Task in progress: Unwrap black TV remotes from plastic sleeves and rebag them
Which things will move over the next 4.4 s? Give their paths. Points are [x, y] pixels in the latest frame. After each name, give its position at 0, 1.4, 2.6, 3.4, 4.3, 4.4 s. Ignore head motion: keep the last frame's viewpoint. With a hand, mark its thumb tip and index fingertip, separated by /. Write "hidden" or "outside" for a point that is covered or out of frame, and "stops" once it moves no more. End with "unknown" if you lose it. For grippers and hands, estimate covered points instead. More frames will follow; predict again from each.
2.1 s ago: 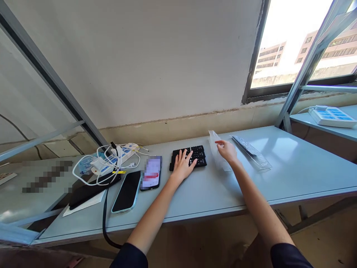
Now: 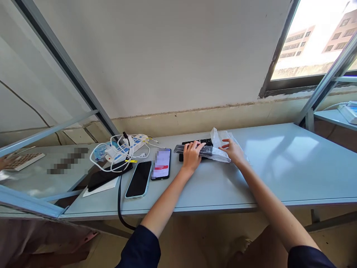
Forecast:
black TV remote: [194, 150] [190, 146] [198, 153] [195, 146] [213, 145] [206, 147]
clear plastic sleeve: [204, 152] [197, 145] [205, 153] [189, 146] [171, 137] [176, 137]
left hand: [195, 153]/[205, 144] [186, 147]/[191, 143] [197, 155]/[199, 150] [179, 144]/[182, 143] [165, 143]/[171, 140] [169, 144]/[174, 142]
right hand: [218, 148]/[220, 143] [227, 135]/[223, 136] [203, 150]/[209, 157] [211, 142]/[211, 143] [226, 135]/[222, 135] [219, 137]/[213, 137]

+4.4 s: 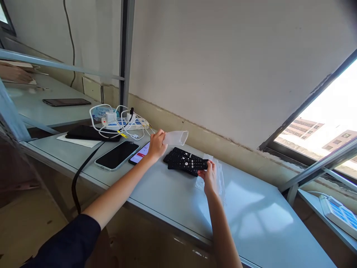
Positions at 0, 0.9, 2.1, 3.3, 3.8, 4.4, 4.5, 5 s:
black TV remote: [194, 163] [180, 173] stops
clear plastic sleeve: [173, 138] [185, 150] [215, 163] [213, 174] stops
left hand: [164, 141]/[168, 141] [175, 145]/[175, 151] [178, 151]/[182, 149] [136, 170]/[143, 172] [85, 189]/[97, 187] [171, 195]/[177, 205] [195, 188]/[198, 194] [193, 167]/[191, 157]
right hand: [209, 160]/[204, 158] [190, 175]/[194, 177] [219, 171]/[218, 162] [221, 173]/[215, 167] [220, 173]/[214, 167] [217, 173]/[209, 167] [215, 173]/[208, 167] [207, 172]/[216, 172]

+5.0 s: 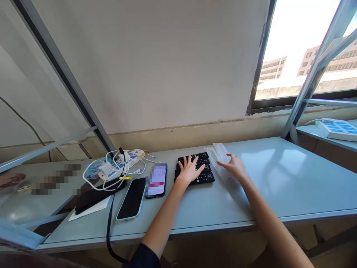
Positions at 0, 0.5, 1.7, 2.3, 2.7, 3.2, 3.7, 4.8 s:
black TV remote: [200, 179] [200, 179] [200, 179] [200, 179] [200, 179] [201, 178] [224, 166] [234, 163]
bunch of clear plastic sleeves: [223, 163] [224, 160] [212, 154] [194, 160] [182, 157] [179, 157] [206, 174] [230, 167]
group of black TV remotes: [195, 167] [195, 167] [195, 167] [195, 167] [195, 167] [201, 166] [241, 160] [258, 160]
left hand: [204, 165]/[197, 157] [199, 171]/[184, 161] [200, 159]/[196, 157] [189, 148]/[190, 155] [187, 151]/[186, 152] [179, 148]/[179, 152] [204, 165]/[198, 161] [225, 160]/[211, 149]
right hand: [218, 161]/[225, 156] [219, 166]/[229, 154] [208, 159]/[209, 151] [198, 162]/[198, 156] [196, 161]/[194, 153] [189, 178]/[185, 162] [213, 158]/[228, 152] [230, 156]/[239, 154]

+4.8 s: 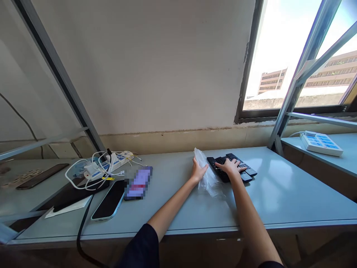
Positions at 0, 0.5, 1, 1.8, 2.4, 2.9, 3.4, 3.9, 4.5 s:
black TV remote: [218, 170] [217, 169] [219, 164] [207, 154] [210, 153] [194, 155] stops
clear plastic sleeve: hidden hidden [188, 170] [190, 158] [187, 175] [169, 163] [169, 166] [162, 164] [164, 164]
left hand: [207, 166]/[196, 155] [189, 180]/[203, 178] [182, 168]/[184, 167] [177, 163]/[187, 159] [198, 186]/[198, 183] [179, 163]/[183, 164] [187, 171]/[188, 167] [180, 170]/[183, 170] [182, 168]/[183, 167]
right hand: [214, 163]/[224, 161] [213, 169]/[216, 166] [213, 164]/[218, 161] [200, 155]/[204, 151] [203, 155]/[210, 148] [202, 156]/[194, 154] [205, 153]/[196, 157] [198, 153]/[199, 151] [206, 154]/[195, 156]

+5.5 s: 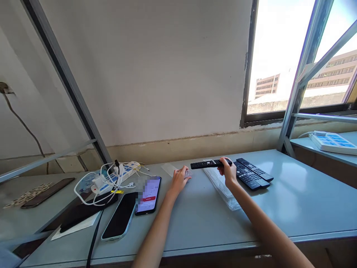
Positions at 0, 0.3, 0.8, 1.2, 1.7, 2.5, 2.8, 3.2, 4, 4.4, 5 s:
black TV remote: [211, 164] [208, 169] [207, 169] [201, 173] [191, 179] [199, 170] [202, 167] [203, 167] [205, 169] [204, 168] [208, 165]
clear plastic sleeve: [174, 170] [174, 172] [176, 177] [171, 179] [173, 182] [182, 176] [184, 173] [185, 175] [187, 178] [187, 177] [193, 172]
left hand: [186, 177]/[190, 173] [185, 179]/[191, 176] [191, 178]/[193, 178] [191, 180]/[193, 178] [197, 180]/[196, 176] [193, 179]/[192, 173] [194, 177]/[191, 170] [195, 178]/[193, 171] [200, 179]/[198, 168] [203, 176]/[198, 167] [191, 178]/[191, 168]
right hand: [219, 157]/[221, 159] [217, 159]/[219, 161] [213, 158]/[217, 161] [209, 161]/[206, 165] [196, 176]/[196, 173] [208, 163]/[206, 162] [212, 160]/[212, 159] [210, 160]/[212, 158] [205, 165]/[209, 163] [198, 169]/[205, 165] [207, 159]/[216, 159]

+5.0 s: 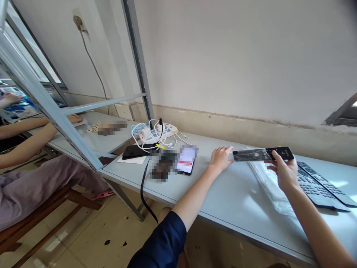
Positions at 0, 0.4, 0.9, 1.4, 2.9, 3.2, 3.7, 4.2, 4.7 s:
black TV remote: [262, 155] [263, 157] [257, 157] [253, 153] [255, 159] [252, 160] [245, 159] [235, 157] [242, 154]
clear plastic sleeve: [234, 156] [233, 157] [230, 156] [227, 155] [228, 156] [222, 157] [223, 156] [229, 156] [239, 154]
left hand: [231, 160]/[233, 151] [223, 159]/[225, 152] [231, 160]/[232, 145] [241, 160]/[235, 152] [229, 161]/[230, 154] [239, 168]/[236, 158] [243, 167]/[238, 156] [243, 165]/[242, 154] [234, 158]/[233, 150]
right hand: [267, 148]/[276, 152] [269, 150]/[279, 154] [268, 154]/[274, 155] [274, 147]/[260, 146] [274, 153]/[276, 154] [266, 156]/[268, 154] [253, 158]/[255, 155] [246, 158]/[240, 153] [258, 150]/[253, 152]

